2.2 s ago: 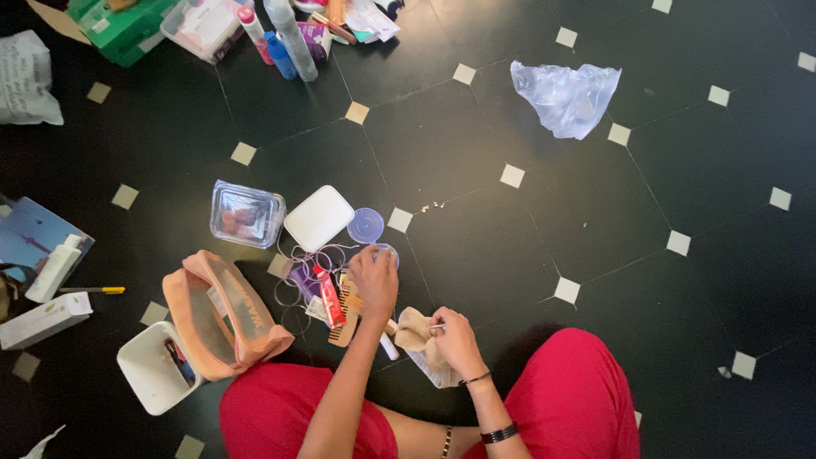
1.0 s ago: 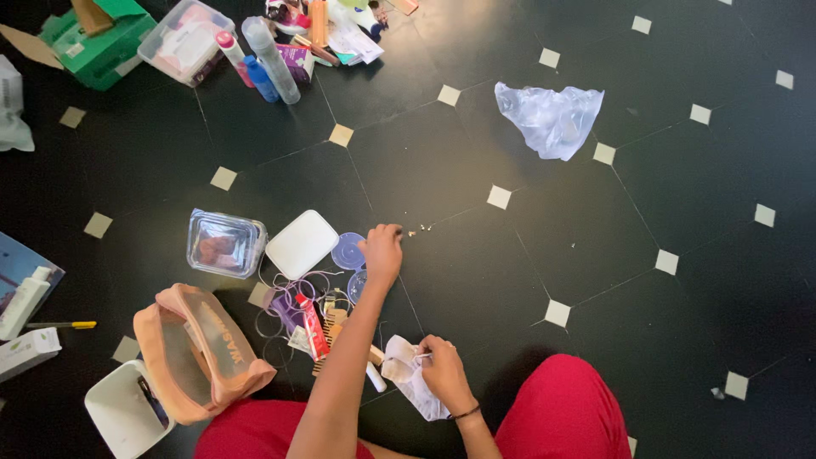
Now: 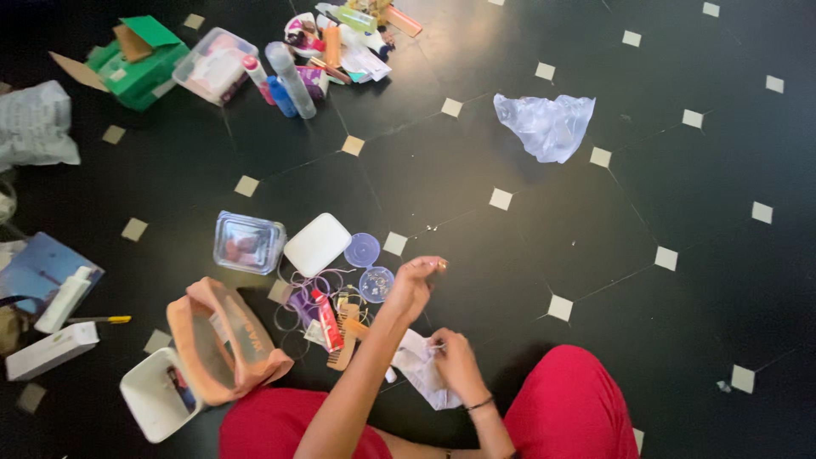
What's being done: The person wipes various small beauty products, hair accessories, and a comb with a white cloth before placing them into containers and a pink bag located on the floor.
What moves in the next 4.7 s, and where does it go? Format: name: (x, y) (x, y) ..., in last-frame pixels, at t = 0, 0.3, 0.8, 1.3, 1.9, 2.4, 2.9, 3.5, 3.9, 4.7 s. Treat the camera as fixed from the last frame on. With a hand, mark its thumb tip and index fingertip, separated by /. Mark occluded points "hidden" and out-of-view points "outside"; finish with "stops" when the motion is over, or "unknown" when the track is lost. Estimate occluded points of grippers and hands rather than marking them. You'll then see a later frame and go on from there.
white cloth: (421, 367) (460, 351) (453, 393) (445, 396) (424, 367) stops
small gold earring: (441, 265) (442, 311) (444, 345) (434, 340) hidden hidden hidden hidden hidden hidden
tiny silver stud earring: (428, 227) (428, 227) (428, 227) (428, 227) (428, 227) (428, 227) (428, 227) (428, 227) (431, 259) hidden
left hand: (433, 265)/(438, 264) (433, 304)/(443, 305) (441, 338)/(447, 333) (424, 328)/(433, 328) (359, 270)/(362, 274) (410, 242)/(406, 237) (393, 251)/(392, 250) (417, 239)/(411, 223) (424, 248)/(423, 245) (419, 321)/(417, 305)
right hand: (439, 350)/(434, 342) (469, 348)/(469, 340) (454, 376)/(458, 369) (454, 373)/(457, 364) (418, 351)/(419, 350) (414, 348)/(419, 345) (416, 345)/(418, 345) (416, 347)/(419, 346) (418, 349)/(419, 346) (429, 348)/(430, 345)

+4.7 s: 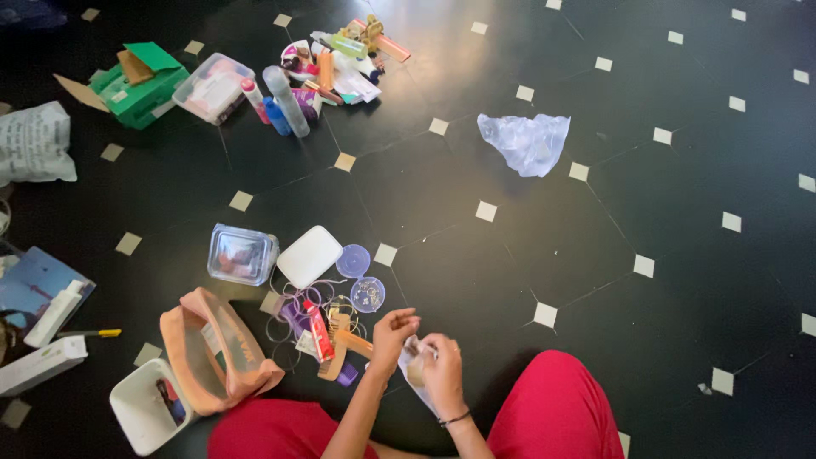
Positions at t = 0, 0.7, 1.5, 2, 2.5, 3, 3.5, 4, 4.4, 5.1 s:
white cloth: (414, 367) (429, 378) (433, 378) (428, 367) (408, 361) (400, 363) (400, 355) (413, 354) (408, 395) (403, 413)
left hand: (413, 324)/(411, 309) (416, 360)/(418, 363) (422, 344)/(422, 352) (422, 338)/(422, 348) (374, 299)/(372, 298) (402, 266)/(395, 256) (420, 247)/(414, 248) (408, 335)/(411, 333) (404, 371)/(409, 363) (391, 352)/(394, 348)
right hand: (423, 348)/(424, 344) (430, 380)/(425, 370) (441, 362)/(436, 356) (432, 365)/(430, 362) (427, 356)/(427, 350) (414, 344)/(414, 338) (413, 335)/(410, 329) (419, 348)/(420, 342) (412, 388)/(409, 383) (412, 383)/(418, 370)

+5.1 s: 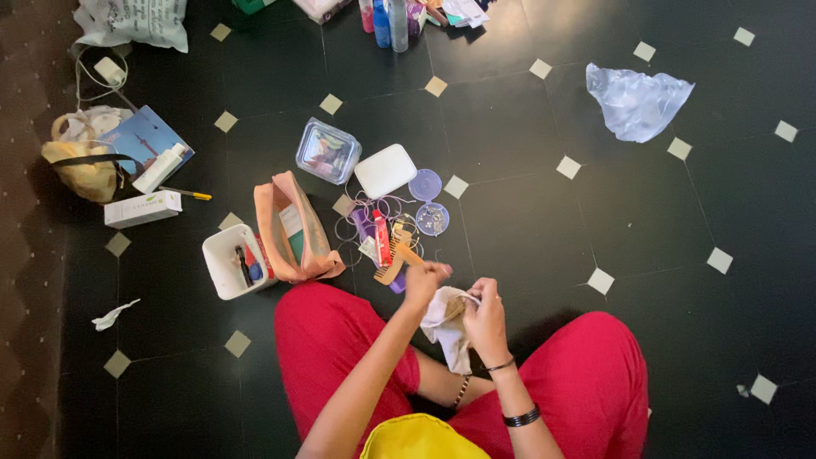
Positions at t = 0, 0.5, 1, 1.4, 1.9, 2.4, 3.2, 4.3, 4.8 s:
white cloth: (447, 324) (439, 310) (438, 310) (456, 314) stops
round purple container with hinged lid: (431, 217) (431, 217) (434, 221) (453, 249) (450, 281) (436, 290) (430, 273) (380, 259) (309, 247)
left hand: (445, 272)/(448, 270) (421, 222)/(415, 225) (426, 231)/(420, 237) (435, 257)/(428, 261) (419, 269)/(444, 269) (408, 270)/(434, 270) (424, 267)/(420, 250) (374, 254)/(380, 239) (304, 262)/(291, 249)
right hand: (467, 296)/(476, 286) (456, 292)/(458, 286) (452, 291)/(456, 274) (486, 232)/(464, 231) (470, 239)/(455, 235) (462, 304)/(437, 279) (438, 284)/(447, 251) (389, 286)/(387, 253) (333, 261)/(315, 239)

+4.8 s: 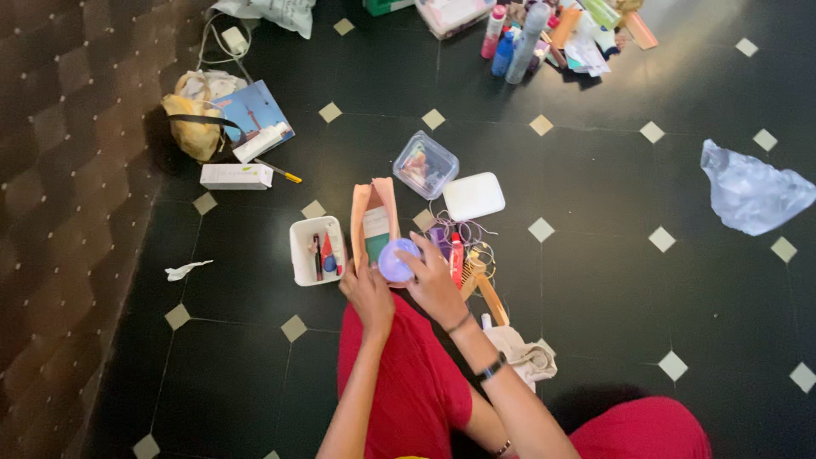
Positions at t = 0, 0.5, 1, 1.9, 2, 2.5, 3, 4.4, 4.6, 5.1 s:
round purple container with hinged lid: (399, 260) (407, 228) (417, 232) hidden hidden hidden hidden hidden hidden hidden
peach-pink wash bag: (375, 226) (385, 210) (386, 220) (384, 226) (386, 223) (386, 222) (381, 219) (390, 233) stops
red toothpaste tube: (456, 259) (456, 259) (456, 259) (456, 259) (456, 259) (456, 259) (456, 259) (473, 299) (390, 233) (395, 235)
left hand: (376, 267)/(366, 251) (386, 239)/(380, 232) (392, 237)/(377, 229) (367, 238)/(356, 228) (367, 241)/(353, 227) (367, 242)/(353, 230) (376, 239)/(350, 237) (476, 307)/(475, 297) (404, 251)/(406, 249) (403, 233)/(387, 229)
right hand: (410, 276)/(399, 251) (401, 247)/(400, 220) (415, 250)/(415, 227) (380, 225)/(383, 217) (380, 227)/(383, 216) (385, 235)/(393, 213) (390, 259)/(383, 243) (472, 335)/(473, 333) (466, 344)/(472, 339) (489, 360)/(498, 337)

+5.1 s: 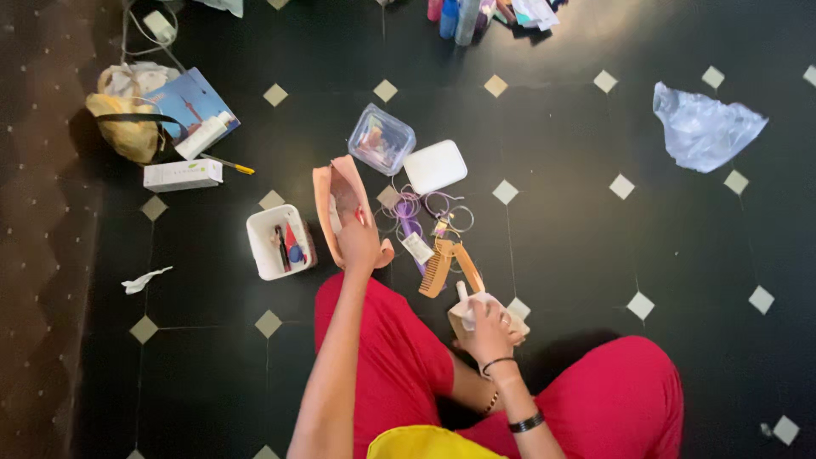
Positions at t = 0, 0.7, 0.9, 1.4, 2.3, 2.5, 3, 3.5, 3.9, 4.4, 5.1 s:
white cloth: (492, 321) (531, 334) (523, 332) (498, 294) (510, 291) (497, 281) (526, 273) (537, 270) (528, 266) (479, 313) (485, 310)
wide-tooth wooden comb: (436, 268) (439, 260) (439, 261) (502, 262) (492, 270) (500, 248) (505, 265) (512, 285) (491, 276) (398, 202) (344, 203)
left hand: (366, 214)/(350, 212) (433, 286)/(432, 278) (434, 275)/(431, 280) (490, 306)/(484, 291) (473, 293)/(478, 285) (475, 286)/(477, 275) (504, 291)/(501, 274) (506, 289)/(504, 284) (494, 253)/(489, 263) (389, 220)/(389, 227) (360, 214)/(346, 201)
right hand: (466, 328)/(472, 305) (561, 317)/(562, 310) (556, 315)/(549, 307) (495, 269)/(496, 264) (515, 267)/(513, 264) (505, 269)/(507, 262) (504, 285)/(510, 267) (541, 267)/(545, 258) (518, 257)/(526, 243) (473, 303)/(483, 288) (484, 296)/(497, 286)

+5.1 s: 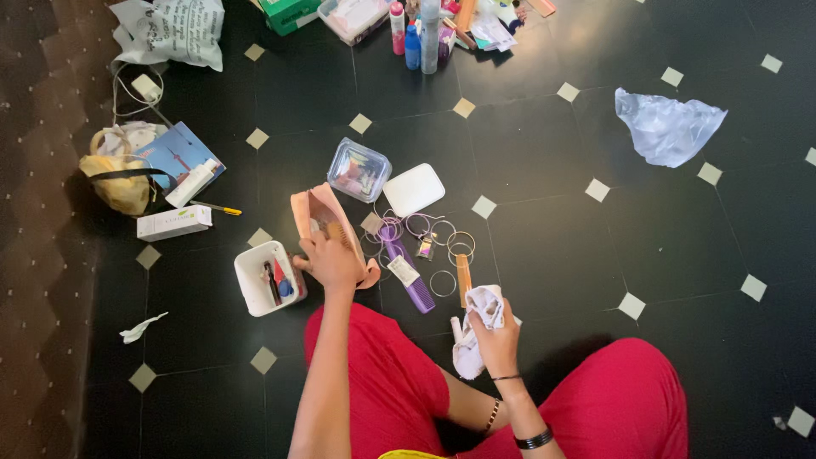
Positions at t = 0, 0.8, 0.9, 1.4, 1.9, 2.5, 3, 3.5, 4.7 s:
white cloth: (477, 326) (490, 325) (492, 324) (472, 310) (524, 313) (496, 307) (487, 322) (490, 315) (548, 319)
small flat white and red packet: (403, 270) (413, 277) (426, 271) (461, 309) (445, 283) hidden hidden hidden hidden
small card of hair pins: (426, 246) (426, 246) (426, 246) (426, 246) (426, 246) (426, 246) (426, 246) (436, 252) (463, 329)
left hand: (347, 244)/(333, 232) (419, 292)/(415, 270) (423, 286)/(420, 271) (464, 311)/(472, 307) (430, 283)/(435, 279) (426, 251)/(418, 253) (433, 267)/(415, 260) (429, 266)/(431, 264) (454, 334)/(456, 332)
right hand: (472, 312)/(484, 301) (488, 308)/(501, 295) (489, 308)/(501, 296) (465, 304)/(478, 290) (530, 295)/(543, 291) (501, 293)/(512, 287) (490, 306)/(500, 295) (495, 303)/(504, 288) (547, 305)/(562, 291)

